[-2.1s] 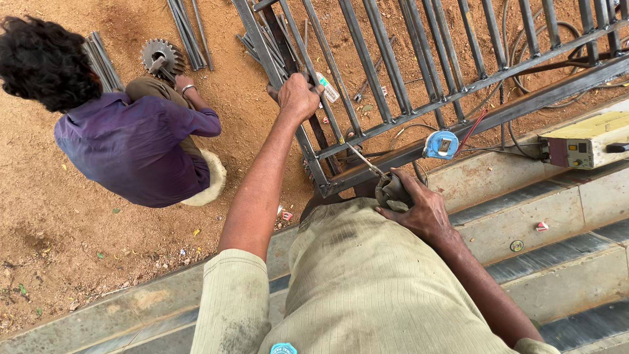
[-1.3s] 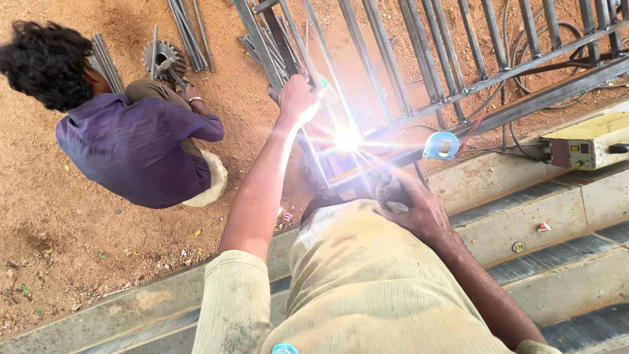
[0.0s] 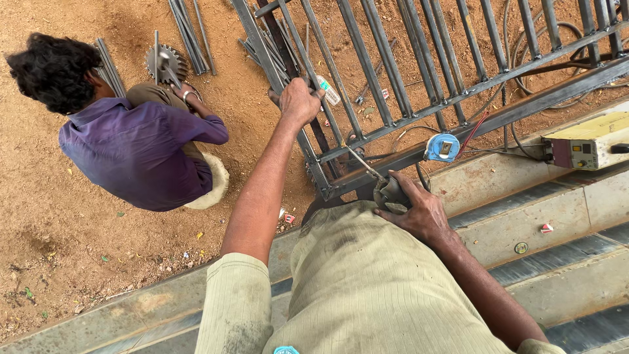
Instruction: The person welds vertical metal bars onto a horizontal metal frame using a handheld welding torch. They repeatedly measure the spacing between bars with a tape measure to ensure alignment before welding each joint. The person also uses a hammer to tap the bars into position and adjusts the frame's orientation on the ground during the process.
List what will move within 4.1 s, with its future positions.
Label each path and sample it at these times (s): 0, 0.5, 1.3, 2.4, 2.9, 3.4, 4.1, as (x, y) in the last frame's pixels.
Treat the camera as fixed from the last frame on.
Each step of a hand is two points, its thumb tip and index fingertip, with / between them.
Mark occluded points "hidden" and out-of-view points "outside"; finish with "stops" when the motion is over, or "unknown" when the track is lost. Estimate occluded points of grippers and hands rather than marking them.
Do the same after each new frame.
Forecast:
welding electrode holder: (390, 192) (392, 192) (394, 191) (391, 189) (469, 181) (530, 165) (557, 104)
left hand: (323, 94)/(314, 97) (323, 84)/(315, 95) (324, 95)/(311, 98) (323, 92)/(313, 94) (324, 96)/(307, 99) (311, 108)/(301, 109) (301, 129)/(282, 112)
right hand: (376, 216)/(390, 171) (375, 211)/(383, 188) (378, 214)/(395, 170) (375, 210)/(383, 171) (433, 183)/(467, 166) (485, 140)/(515, 137) (481, 101)/(504, 101)

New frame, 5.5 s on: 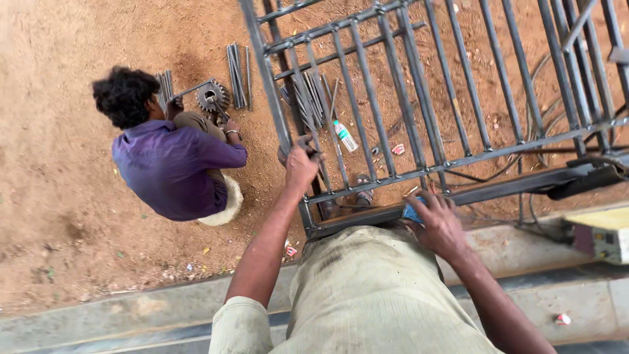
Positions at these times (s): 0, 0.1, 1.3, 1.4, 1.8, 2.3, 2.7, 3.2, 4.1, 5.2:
blue tape measure: (415, 209) (414, 211) (425, 148) (419, 146) (415, 141) (412, 106) (386, 30) (379, 18) (399, 12) (410, 11)
left hand: (326, 155)/(310, 138) (330, 157)/(312, 138) (311, 172)/(302, 167) (316, 180)/(303, 169) (320, 184)/(312, 175) (324, 181)/(312, 170) (322, 185)/(307, 174) stops
right hand: (408, 224)/(407, 194) (407, 219)/(415, 188) (430, 146)/(425, 141) (424, 144)/(421, 140) (423, 146)/(419, 140) (425, 111)/(423, 112) (408, 49)/(400, 46) (398, 46)/(397, 43) (417, 41)/(412, 40) (429, 42)/(421, 40)

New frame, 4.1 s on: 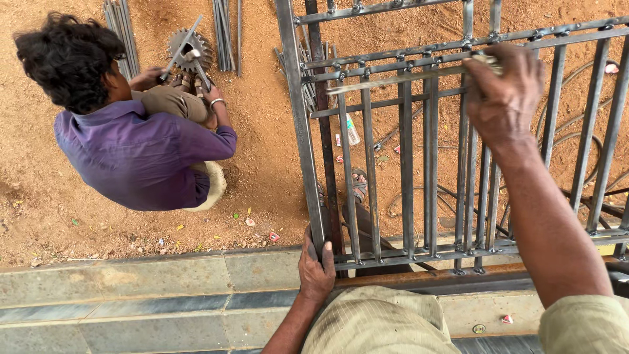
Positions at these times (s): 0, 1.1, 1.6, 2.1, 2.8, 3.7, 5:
welding electrode holder: (618, 268) (618, 268) (618, 268) (618, 268) (618, 268) (618, 268) (550, 207)
blue tape measure: (485, 67) (498, 67) (499, 148) (487, 198) (487, 198) (447, 284) (500, 223)
left hand: (328, 244)/(311, 223) (325, 244)/(310, 223) (324, 229)/(312, 210) (325, 224)/(314, 203) (325, 224)/(306, 204) (345, 224)/(333, 202) (390, 210)/(385, 200)
right hand: (476, 77)/(471, 73) (490, 81)/(481, 76) (489, 152)/(485, 150) (480, 204)/(471, 197) (481, 207)/(471, 199) (464, 263)/(453, 255) (519, 203)/(520, 197)

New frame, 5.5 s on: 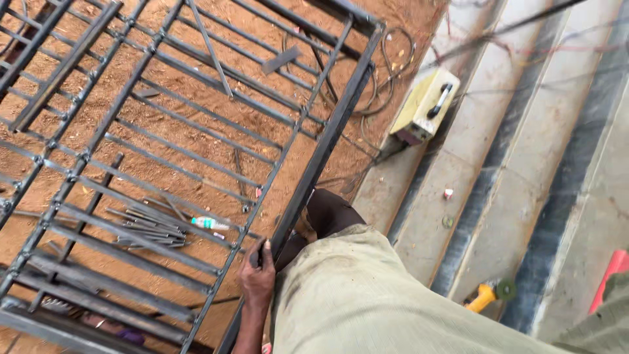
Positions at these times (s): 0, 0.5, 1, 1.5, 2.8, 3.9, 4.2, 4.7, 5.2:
welding electrode holder: (375, 112) (422, 67) (355, 40) (363, 26) (358, 19) stops
blue tape measure: (349, 144) (362, 103) (374, 63) (388, 50) hidden hidden hidden hidden hidden
thin metal bar: (209, 47) (209, 47) (209, 47) (197, 16) (208, 248) (231, 255) (237, 253) (242, 269) (241, 300)
small flat metal plate: (280, 59) (280, 59) (280, 59) (280, 59) (274, 113) (265, 108) (261, 108) (231, 151) (223, 181)
left hand: (267, 245)/(262, 239) (267, 274)/(259, 269) (317, 224)/(308, 223) (239, 125)/(213, 129) (261, 234)/(267, 231) (272, 237)/(281, 238) (278, 239)/(283, 239) (283, 242)/(295, 242) (286, 255)/(294, 251)
right hand: (410, 117)/(409, 109) (418, 72)/(415, 60) (351, 64)/(352, 56) (368, 50)/(357, 33) (289, 103)/(280, 90) (277, 105)/(277, 92) (273, 99)/(268, 91) (240, 137)/(232, 133) (230, 158)/(227, 160)

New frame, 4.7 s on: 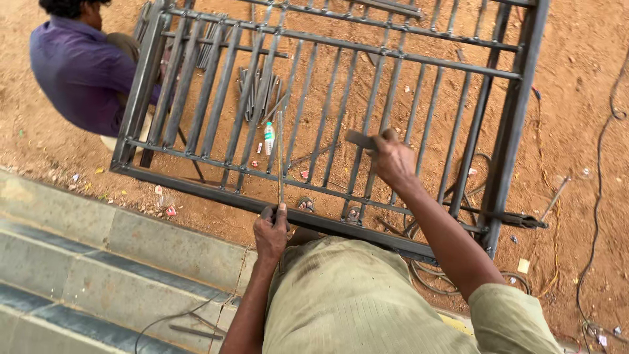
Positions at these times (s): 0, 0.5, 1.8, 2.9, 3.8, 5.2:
blue tape measure: hidden hidden (412, 267) (426, 260) (438, 232) (436, 234)
thin metal bar: (281, 167) (268, 170) (406, 147) (397, 156) (403, 155) (407, 156)
small flat metal plate: (364, 141) (331, 140) (331, 158) stops
left hand: (283, 205)/(283, 217) (273, 211)/(276, 218) (403, 157)/(401, 155) (399, 159)/(385, 148) (403, 164)/(388, 160) (407, 166)/(393, 158)
right hand: (371, 147)/(372, 140) (347, 143)/(343, 141) (418, 245)/(408, 244) (427, 234)/(416, 235) (444, 218)/(432, 215) (438, 222)/(430, 219)

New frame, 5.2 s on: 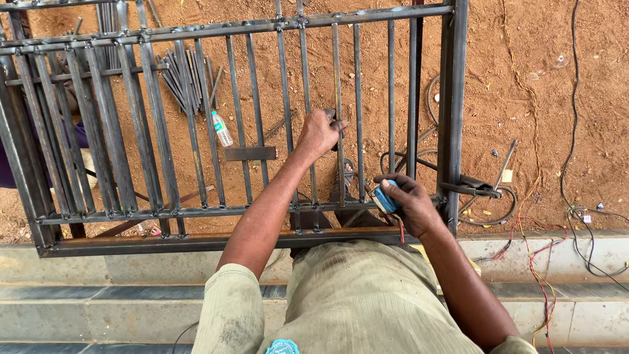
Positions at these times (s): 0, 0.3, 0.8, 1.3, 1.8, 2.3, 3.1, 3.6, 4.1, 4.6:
blue tape measure: (386, 197) (387, 198) (386, 197) (384, 199) (403, 210) (462, 291) (413, 103) (437, 48) (428, 43) (425, 44)
thin metal bar: (338, 115) (339, 116) (338, 116) (338, 118) (336, 122) (337, 128) (332, 128) stops
left hand: (346, 123)/(333, 115) (345, 125)/(336, 123) (341, 125)/(341, 122) (341, 125)/(341, 123) (339, 127)/(341, 125) (339, 136)/(340, 132) (330, 144)/(333, 142) (326, 146)/(332, 133) (324, 151)/(329, 134) (323, 149)/(330, 138)
right hand: (385, 185)/(379, 181) (384, 185)/(379, 182) (383, 186)/(378, 183) (382, 187)/(378, 185) (419, 209)/(393, 175) (475, 246)/(450, 289) (403, 116)/(395, 103) (420, 56)/(420, 52) (412, 53)/(411, 50) (408, 59)/(409, 52)

